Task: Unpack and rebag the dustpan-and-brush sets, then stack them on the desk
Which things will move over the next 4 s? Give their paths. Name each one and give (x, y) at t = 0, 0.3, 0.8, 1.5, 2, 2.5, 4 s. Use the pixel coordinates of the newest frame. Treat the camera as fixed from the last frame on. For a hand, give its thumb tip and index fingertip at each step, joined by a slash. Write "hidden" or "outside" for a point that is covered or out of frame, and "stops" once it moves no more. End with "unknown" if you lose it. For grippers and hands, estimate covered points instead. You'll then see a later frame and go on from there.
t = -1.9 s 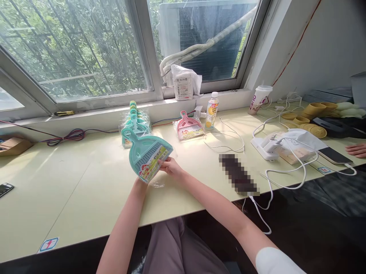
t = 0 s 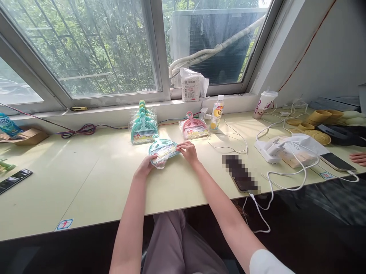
teal dustpan-and-brush set: (164, 151) (166, 151) (174, 139) (169, 141) (184, 132) (196, 130) (197, 129)
teal dustpan-and-brush set: (144, 132) (144, 132) (144, 132) (144, 132) (144, 140) (136, 140) (164, 143)
left hand: (158, 156)/(159, 153) (160, 157)/(162, 155) (165, 160)/(158, 143) (157, 152)/(150, 143) (151, 148)/(149, 144) (147, 155)/(144, 146) (147, 145)/(146, 142)
right hand: (176, 149)/(175, 150) (177, 148)/(178, 146) (183, 145)/(187, 143) (179, 147)/(184, 143) (194, 138)/(198, 135) (205, 132)/(208, 129) (176, 145)/(175, 143)

